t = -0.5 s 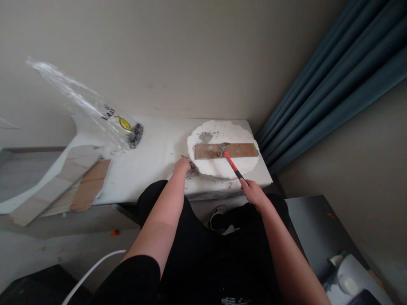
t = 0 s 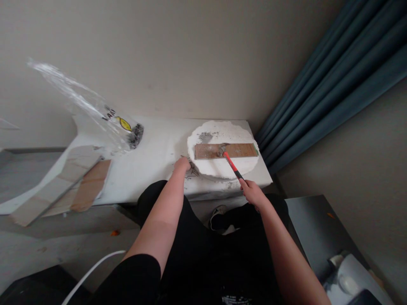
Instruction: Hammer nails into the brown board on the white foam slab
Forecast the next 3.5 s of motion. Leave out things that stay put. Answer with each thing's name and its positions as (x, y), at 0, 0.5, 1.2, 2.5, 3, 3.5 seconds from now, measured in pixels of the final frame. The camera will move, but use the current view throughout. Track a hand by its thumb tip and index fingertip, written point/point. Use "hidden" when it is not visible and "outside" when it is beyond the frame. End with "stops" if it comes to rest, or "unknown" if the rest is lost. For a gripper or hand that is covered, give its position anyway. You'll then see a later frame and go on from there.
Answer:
claw hammer with red and black handle: (231, 164) (231, 164) (231, 164) (223, 155) (222, 160) (222, 162)
left hand: (189, 167)/(188, 164) (187, 162)/(186, 160) (207, 153)/(209, 149) (208, 154)/(206, 145) (208, 155)/(206, 145) (197, 152)/(199, 142)
right hand: (239, 180)/(240, 189) (239, 180)/(240, 190) (239, 180)/(240, 190) (233, 173)/(234, 183) (231, 176)/(233, 185) (230, 177)/(231, 187)

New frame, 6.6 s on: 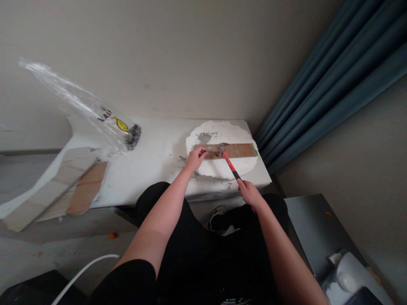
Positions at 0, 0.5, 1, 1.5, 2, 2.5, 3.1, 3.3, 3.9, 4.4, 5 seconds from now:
claw hammer with red and black handle: (230, 164) (229, 163) (230, 163) (230, 163) (230, 157) (223, 155) (224, 153) (225, 151) (224, 158) stops
left hand: (206, 153)/(207, 152) (207, 154)/(208, 152) (207, 154)/(209, 153) (207, 154)/(208, 153) (207, 155)/(208, 153) (207, 154)/(205, 147) (208, 155)/(205, 146) (207, 155)/(205, 146) (208, 156)/(206, 147) (207, 156)/(206, 148) (199, 155)/(201, 145)
right hand: (237, 180)/(237, 190) (237, 180)/(238, 190) (237, 180)/(238, 189) (237, 180)/(238, 189) (239, 175)/(239, 186) (233, 172)/(234, 183) (234, 173)/(236, 183) (234, 171)/(235, 182) (233, 176)/(234, 186) stops

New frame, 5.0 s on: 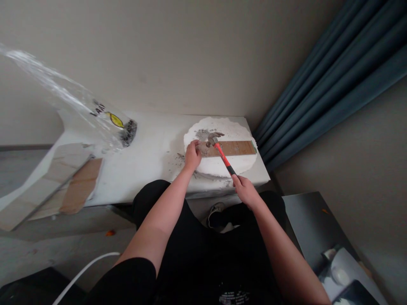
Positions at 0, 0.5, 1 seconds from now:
claw hammer with red and black handle: (223, 157) (222, 162) (232, 156)
left hand: (197, 153)/(199, 143) (196, 154)/(199, 144) (190, 147)/(194, 142)
right hand: (232, 176)/(233, 187) (231, 178)/(233, 189) (243, 173)/(243, 184)

